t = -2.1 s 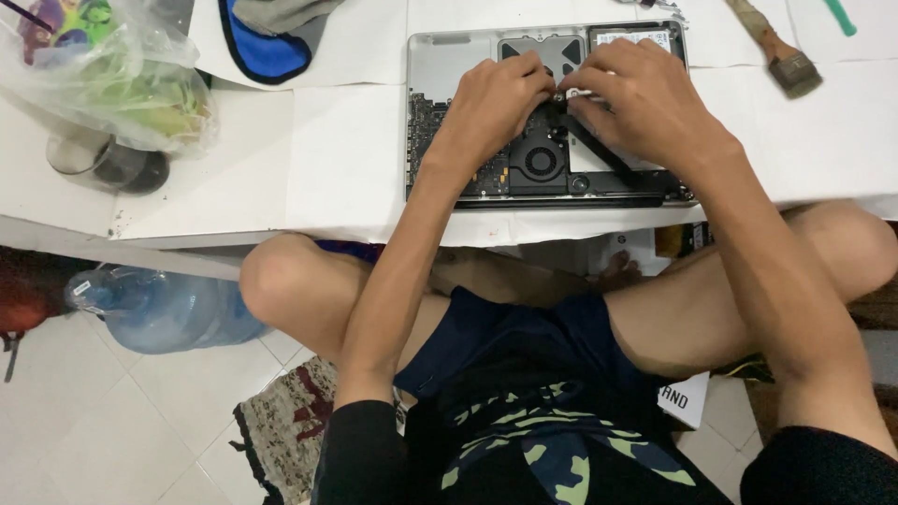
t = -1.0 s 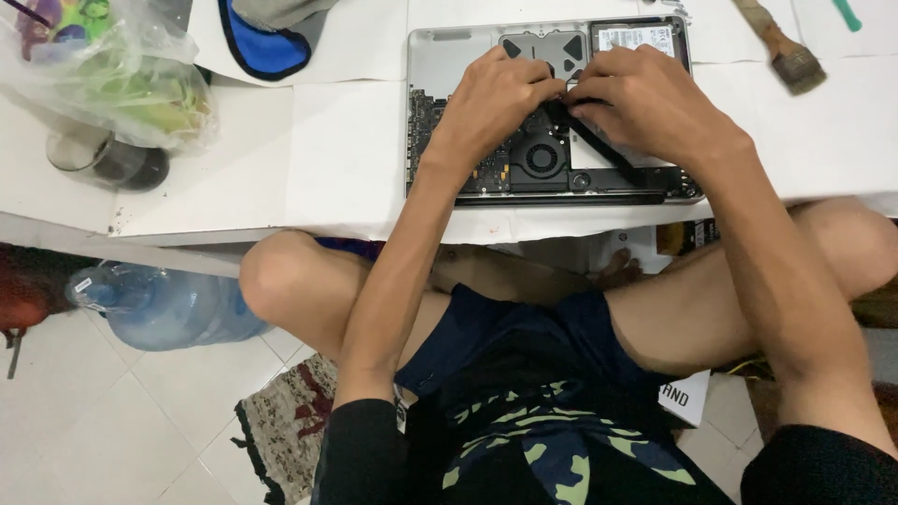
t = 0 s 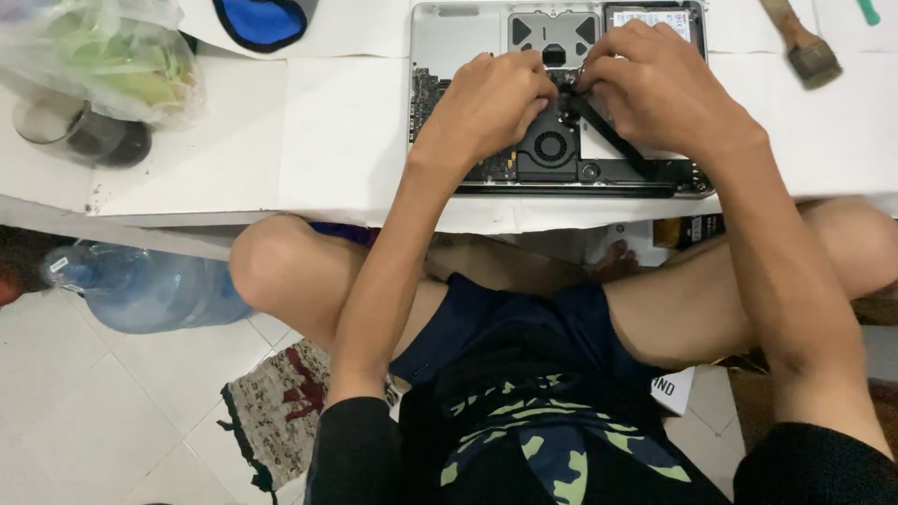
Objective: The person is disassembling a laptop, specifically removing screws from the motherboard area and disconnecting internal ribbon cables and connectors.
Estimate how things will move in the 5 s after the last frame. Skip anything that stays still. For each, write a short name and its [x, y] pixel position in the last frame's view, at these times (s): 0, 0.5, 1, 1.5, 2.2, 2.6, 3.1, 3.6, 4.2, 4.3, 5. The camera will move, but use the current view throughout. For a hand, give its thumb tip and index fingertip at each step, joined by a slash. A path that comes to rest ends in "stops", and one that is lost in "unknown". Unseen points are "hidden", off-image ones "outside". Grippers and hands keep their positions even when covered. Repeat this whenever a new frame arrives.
left hand: [541, 99]/[550, 97] [546, 114]/[555, 100] [549, 118]/[555, 93] [549, 121]/[553, 96] [550, 124]/[554, 94] [550, 122]/[551, 93] [551, 120]/[551, 90] [551, 123]/[553, 89] [554, 116]/[548, 101] stops
right hand: [601, 86]/[588, 87] [589, 90]/[577, 81] [576, 107]/[577, 95] [583, 109]/[575, 102] [579, 109]/[575, 97] [571, 115]/[576, 100] [581, 88]/[574, 80] [583, 98]/[573, 87] [579, 103]/[570, 90] [577, 102]/[570, 89] [577, 95]/[572, 81]

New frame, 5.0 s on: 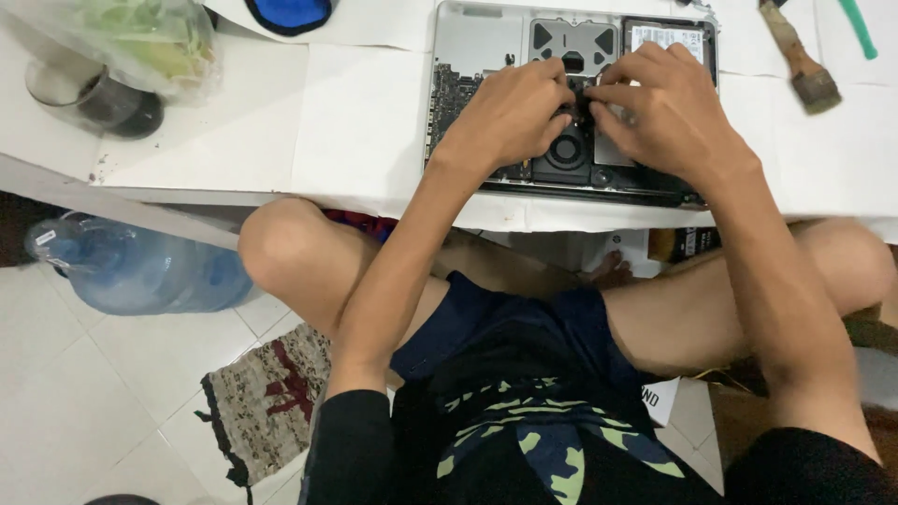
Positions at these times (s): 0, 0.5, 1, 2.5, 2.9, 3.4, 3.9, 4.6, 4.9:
left hand: [566, 118]/[563, 107] [567, 121]/[566, 102] [561, 97]/[555, 96] [521, 94]/[541, 83] stops
right hand: [595, 103]/[592, 89] [599, 101]/[585, 86] [598, 86]/[587, 66] [594, 88]/[582, 76] [593, 88]/[579, 79] [604, 94]/[575, 77] [608, 93]/[581, 80] [602, 95]/[581, 78] [603, 92]/[579, 73]

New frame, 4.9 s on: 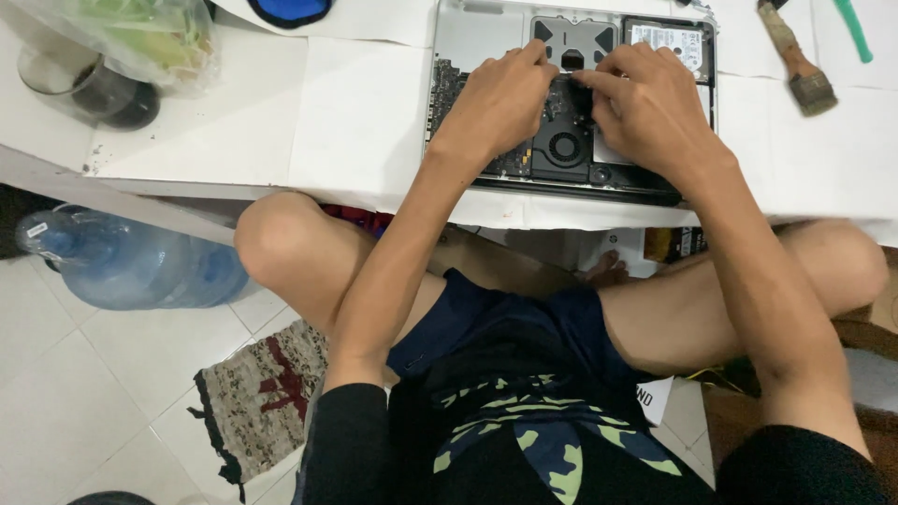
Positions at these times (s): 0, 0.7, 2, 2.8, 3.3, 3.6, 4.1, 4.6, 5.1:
left hand: [525, 93]/[543, 83] [525, 93]/[544, 82] [539, 90]/[546, 83] [570, 97]/[594, 59] [287, 419]/[309, 385] [161, 476]/[208, 405] [165, 473]/[209, 402] [158, 471]/[208, 400] [153, 473]/[203, 403]
right hand: [602, 89]/[578, 70] [597, 90]/[575, 74] [603, 91]/[578, 73] [189, 417]/[149, 326] [192, 390]/[147, 351] [213, 414]/[140, 367] [182, 397]/[152, 371] [223, 416]/[148, 364] [211, 429]/[142, 366]

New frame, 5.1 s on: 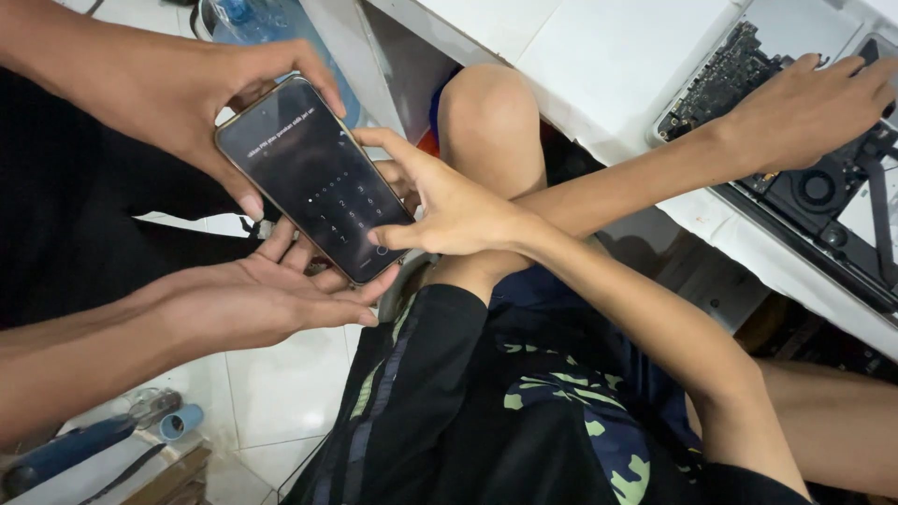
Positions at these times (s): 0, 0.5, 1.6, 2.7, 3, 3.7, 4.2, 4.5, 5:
left hand: [278, 245]/[346, 212] [274, 242]/[356, 218] [276, 229]/[367, 226] [802, 95]/[796, 86] [806, 93]/[804, 94] [817, 113]/[847, 100] [817, 108]/[847, 94] [819, 106]/[846, 95] [830, 93]/[854, 85]
right hand: [366, 237]/[340, 143] [365, 235]/[342, 142] [377, 211]/[379, 129] outside [897, 145]/[892, 112] [891, 124]/[895, 110] outside/[889, 110] [888, 146]/[885, 120] [896, 120]/[882, 100]

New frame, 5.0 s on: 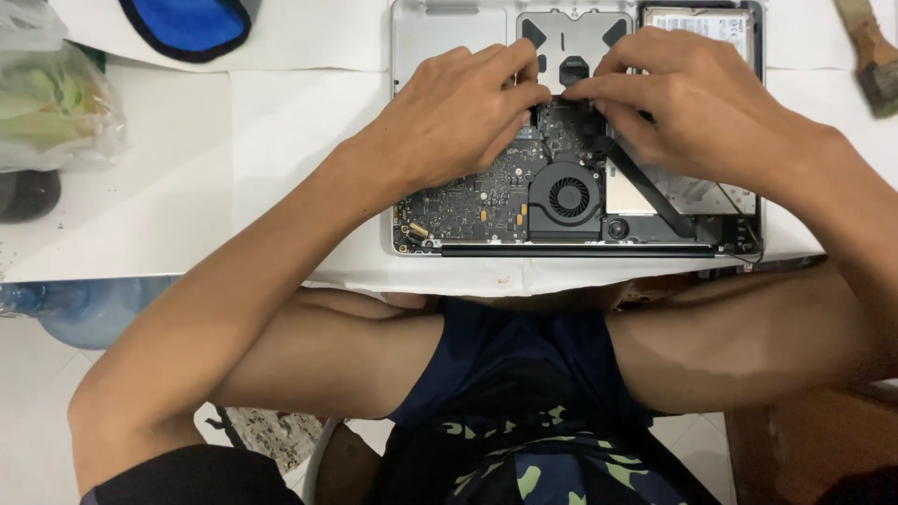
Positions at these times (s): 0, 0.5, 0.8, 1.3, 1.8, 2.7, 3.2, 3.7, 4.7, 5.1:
left hand: [524, 116]/[539, 93] [526, 116]/[546, 92] [526, 115]/[549, 92] [524, 116]/[551, 78] [469, 87]/[468, 76] [495, 265]/[535, 128] [503, 244]/[528, 145] [500, 241]/[526, 143] [510, 245]/[521, 158] [510, 197]/[519, 96]
right hand: [600, 100]/[573, 91] [597, 96]/[576, 80] [593, 97]/[573, 90] [593, 94]/[572, 84] [597, 100]/[567, 89] [600, 98]/[570, 84] [602, 97]/[568, 86] [605, 98]/[577, 84] [663, 143]/[652, 109] [662, 137]/[652, 105]

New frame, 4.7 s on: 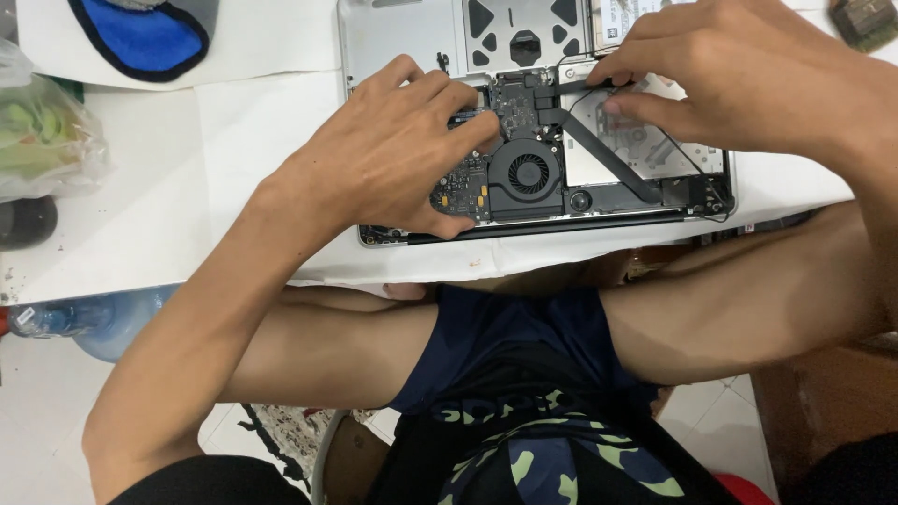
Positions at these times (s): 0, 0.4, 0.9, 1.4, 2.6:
left hand: [473, 227]/[473, 138] [462, 179]/[461, 77] [329, 109]/[366, 93] [353, 180]/[378, 86] [368, 245]/[388, 100]

